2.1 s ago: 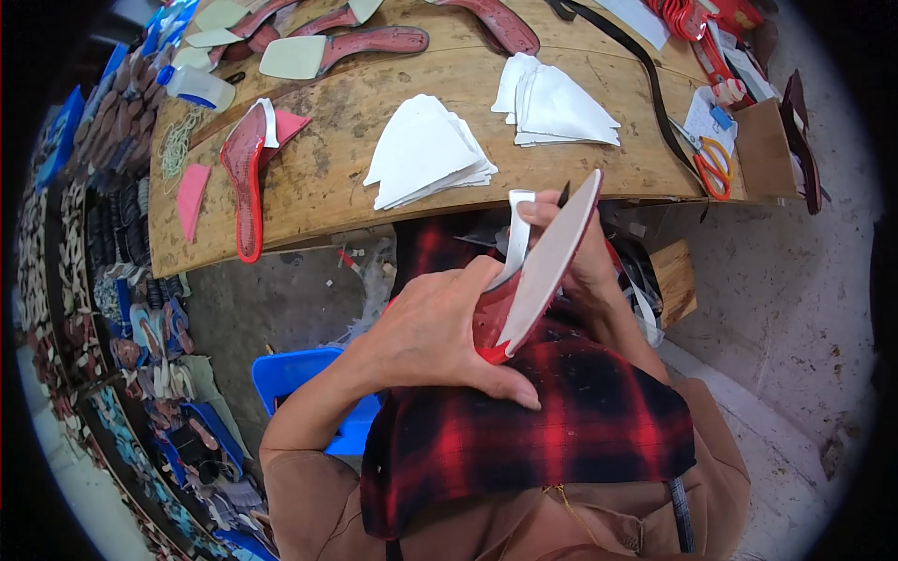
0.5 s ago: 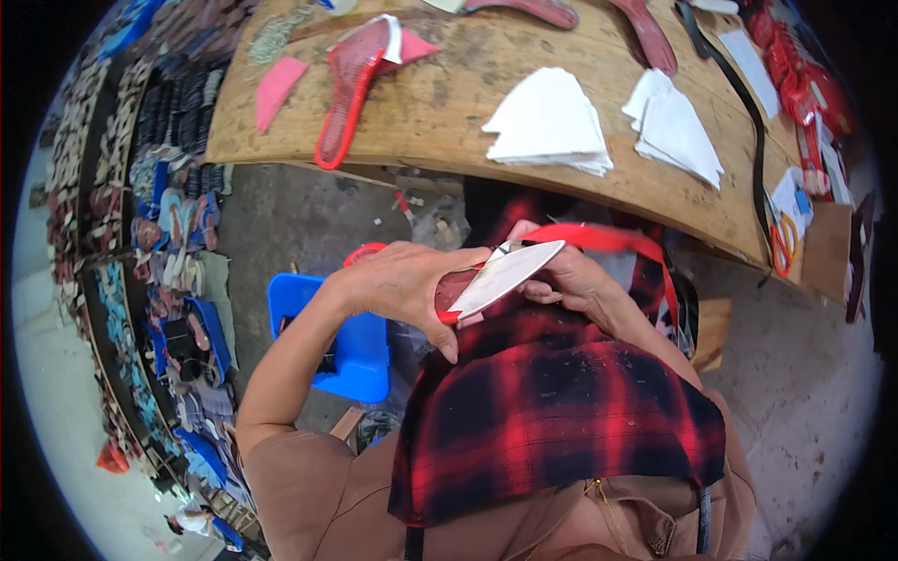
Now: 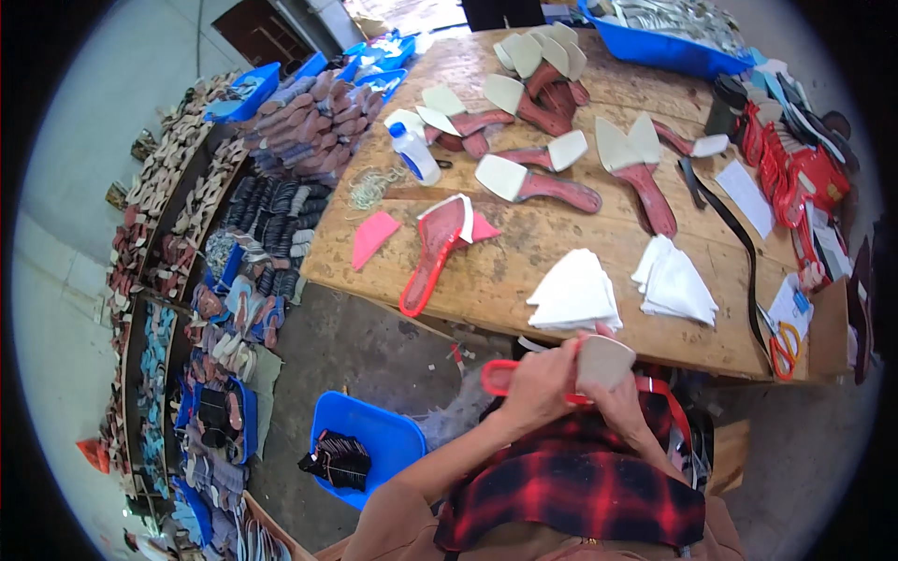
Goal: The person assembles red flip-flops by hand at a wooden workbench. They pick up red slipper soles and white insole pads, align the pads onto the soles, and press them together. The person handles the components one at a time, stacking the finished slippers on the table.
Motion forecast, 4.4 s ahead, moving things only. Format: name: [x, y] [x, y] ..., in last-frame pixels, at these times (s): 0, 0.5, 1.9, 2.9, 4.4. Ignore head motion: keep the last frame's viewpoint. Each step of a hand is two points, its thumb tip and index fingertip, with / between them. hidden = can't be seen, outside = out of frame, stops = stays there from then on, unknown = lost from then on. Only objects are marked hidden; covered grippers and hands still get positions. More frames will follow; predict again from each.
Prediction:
red sole with cream toe: [575, 376] [604, 396] [562, 288] [563, 350] [522, 313]
white toe pad: [570, 288] [570, 288] hidden [562, 287] [534, 264]
left hand: [582, 399]/[571, 340] [577, 412]/[577, 420] [536, 267]/[565, 260] [556, 406]/[556, 394] [505, 271]/[529, 266]
right hand: [593, 376]/[600, 333] [626, 355]/[615, 352] [575, 279]/[569, 287] [585, 329]/[575, 310] [576, 358]/[577, 349]

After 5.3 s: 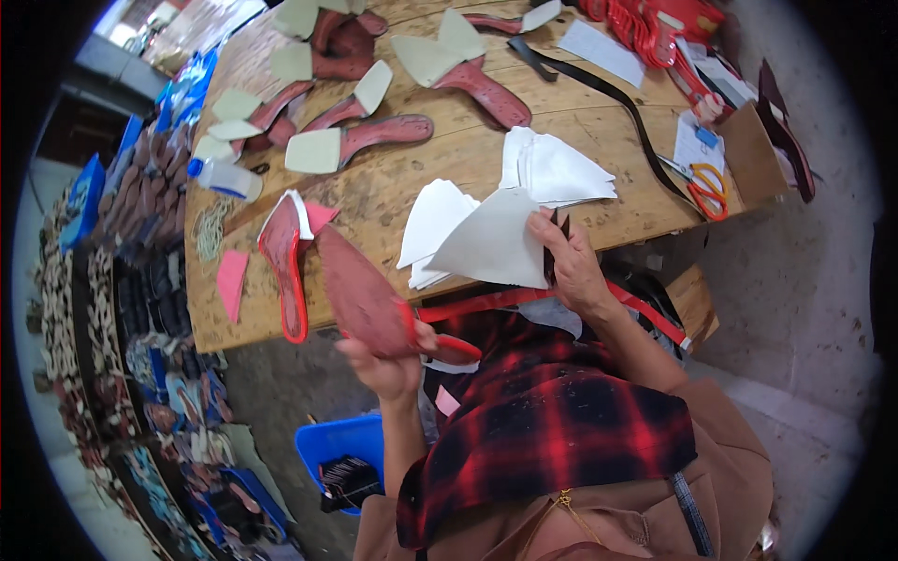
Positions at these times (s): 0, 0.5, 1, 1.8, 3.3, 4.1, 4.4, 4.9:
red sole with cream toe: [382, 309] [493, 295] [490, 287] [443, 278] [266, 277] stops
red sole with cream toe: [463, 79] [463, 79] [463, 79] [463, 79] [458, 80] [397, 117] [342, 110] [508, 288]
red strip with white backing: [624, 297] [624, 297] [624, 297] [624, 297] [601, 261] [568, 160] [452, 123] [559, 263]
black thread snips: [556, 238] [550, 242] [546, 246] [559, 233] hidden hidden hidden [578, 246]
white toe pad: [494, 241] [477, 240] [475, 241] [454, 212] [281, 220] stops
left hand: [383, 343]/[410, 294] [490, 333]/[500, 308] [484, 320]/[491, 308] [442, 318]/[395, 297] [429, 55]/[387, 48] [349, 107]/[338, 105] [286, 149]/[268, 147] [425, 229]/[423, 227]
right hand: [538, 213]/[514, 222] [529, 227]/[512, 249] [526, 231]/[514, 252] [538, 219]/[514, 228] [592, 250]/[589, 235] [548, 141]/[538, 146] [457, 122]/[465, 122] [548, 240]/[542, 244]

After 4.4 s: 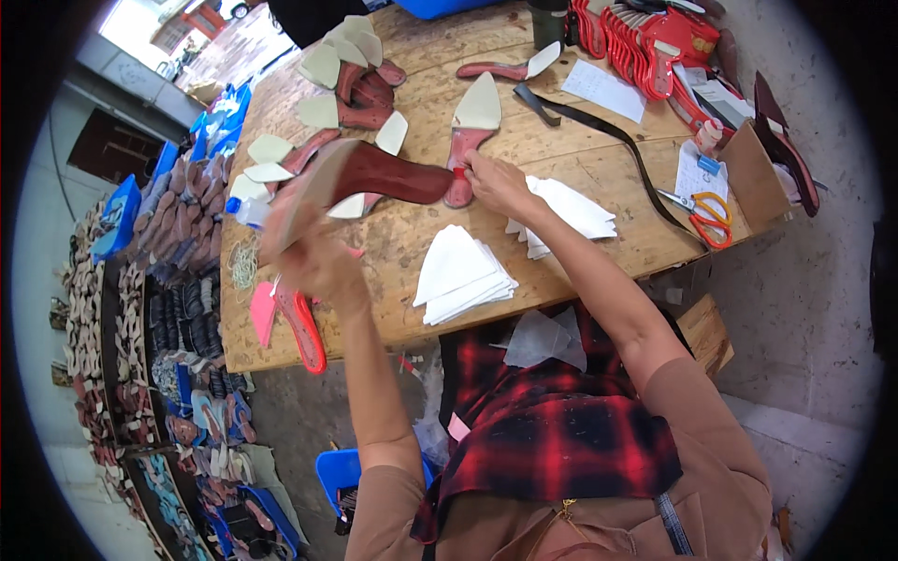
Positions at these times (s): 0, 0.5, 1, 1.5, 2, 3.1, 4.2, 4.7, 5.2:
red sole with cream toe: [358, 171] [511, 323] [513, 315] [515, 313] [579, 328] [560, 355] [566, 342] [550, 354] [499, 297]
red strip with white backing: [460, 174] [546, 300] [538, 283] [566, 334] [593, 315] [595, 308] [605, 268] [586, 280] [491, 240]
black thread snips: hidden [571, 284] [566, 278] hidden hidden [648, 304] hidden [617, 273] [550, 239]
left hand: [313, 203]/[299, 200] [433, 271]/[433, 269] [441, 263]/[439, 263] [450, 250]/[443, 240] [548, 360]/[555, 298] [539, 399]/[547, 344] [572, 352]/[575, 309] [534, 360]/[547, 351] [542, 341]/[501, 255]
right hand: [468, 171]/[477, 169] [542, 279]/[538, 283] [538, 269]/[539, 271] [527, 271]/[531, 278] [582, 284]/[583, 291] [617, 301]/[595, 312] [626, 260]/[604, 270] [606, 272]/[582, 291] [532, 207]/[499, 198]

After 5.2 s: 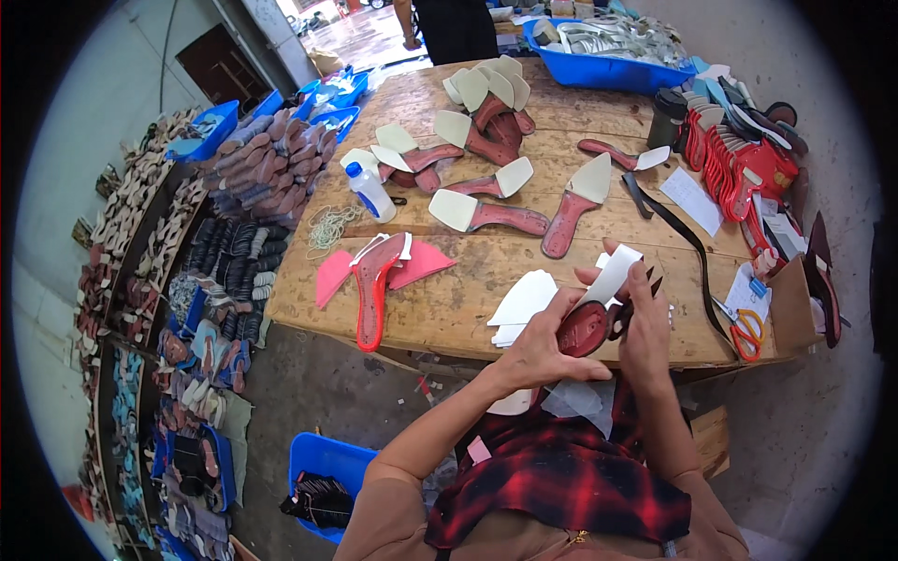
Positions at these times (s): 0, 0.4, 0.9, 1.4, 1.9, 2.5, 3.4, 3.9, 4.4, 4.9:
red sole with cream toe: [572, 337] [582, 373] [551, 339] [601, 364] [595, 350] [609, 358] [625, 383] [616, 396] [595, 371] [596, 399]
red strip with white backing: [612, 276] [622, 322] [666, 360] [669, 283] [633, 330] [589, 299] [596, 334] [596, 341] [586, 324] [596, 330]
black thread snips: [638, 297] [665, 300] [674, 384] [673, 308] [650, 371] hidden hidden hidden hidden hidden
left hand: [605, 376]/[592, 300] [602, 417]/[612, 362] [602, 354]/[602, 291] [619, 260]/[619, 253] [585, 268]/[591, 267] [546, 312]/[551, 309] [580, 427]/[601, 374] [562, 433]/[596, 384] [585, 419]/[595, 362] [595, 457]/[583, 392]
right hand: [637, 267]/[609, 255] [646, 284]/[633, 288] [654, 365]/[633, 363] [655, 288]/[641, 280] [625, 382]/[606, 351] [590, 401]/[616, 323] [646, 330]/[614, 339] [647, 345]/[620, 360] [595, 385]/[606, 338] [627, 344]/[622, 352]

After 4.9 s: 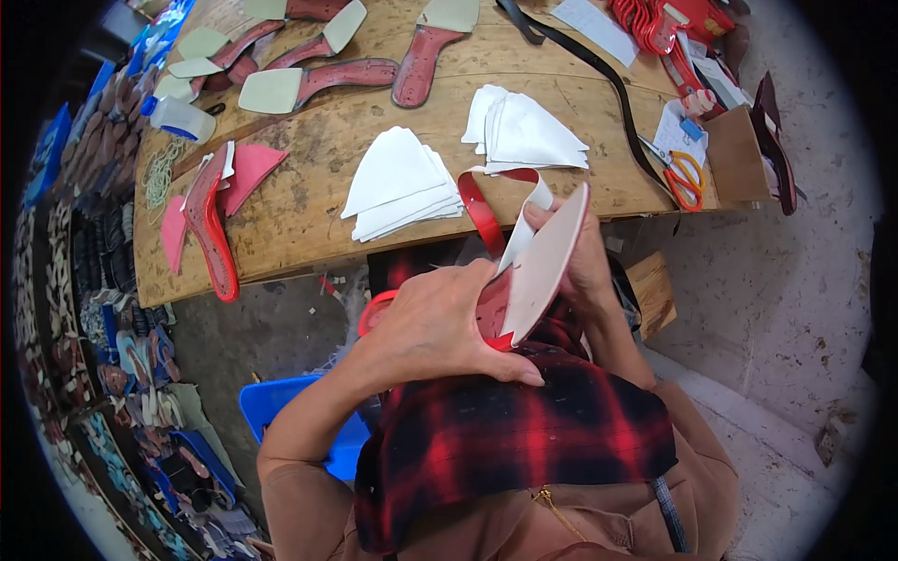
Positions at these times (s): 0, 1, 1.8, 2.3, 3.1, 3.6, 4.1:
red sole with cream toe: [508, 292] [462, 281] [494, 283] [493, 296] [432, 242] [383, 174] [333, 185]
red strip with white backing: [484, 196] [463, 159] [440, 184] [444, 191] [455, 185] stops
left hand: [527, 381]/[487, 285] [462, 360]/[471, 236] [482, 260]/[495, 264] [469, 286]/[484, 284] [400, 195]/[424, 197] [309, 142]/[336, 138] [348, 175]/[367, 159]
right hand: [535, 207]/[530, 218] [494, 213]/[473, 223] [517, 248]/[496, 221] [528, 254]/[504, 234] [563, 283]/[565, 231] [424, 211]/[428, 219] [409, 213]/[416, 209]

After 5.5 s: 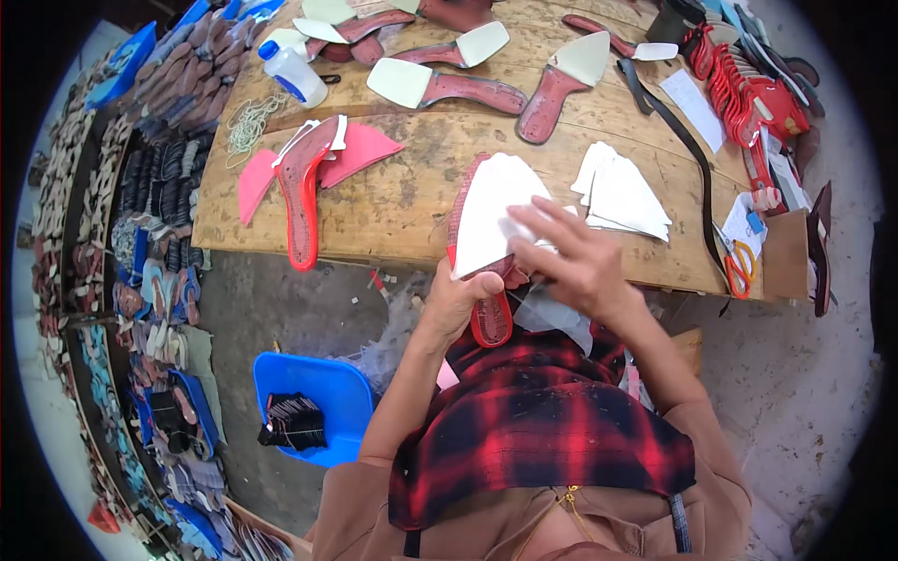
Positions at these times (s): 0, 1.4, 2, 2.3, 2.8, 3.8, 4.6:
red sole with cream toe: [484, 259] [583, 259] [516, 250] [303, 171] [350, 200] stops
red strip with white backing: [610, 240] [610, 240] [610, 240] [610, 240] [626, 258] [829, 365] [838, 373]
white toe pad: [498, 213] [585, 199] [534, 196] [332, 124] [405, 138] stops
left hand: [497, 275]/[505, 236] [517, 294]/[525, 287] [514, 300]/[467, 256] [312, 190]/[270, 182] [531, 247]/[538, 214] [691, 319]/[686, 319] [595, 384]/[596, 389]
right hand: [532, 255]/[519, 237] [581, 230]/[562, 242] [593, 226]/[567, 231] [651, 249]/[633, 247] [602, 275]/[608, 275] [797, 236]/[791, 244] [847, 255]/[840, 243]

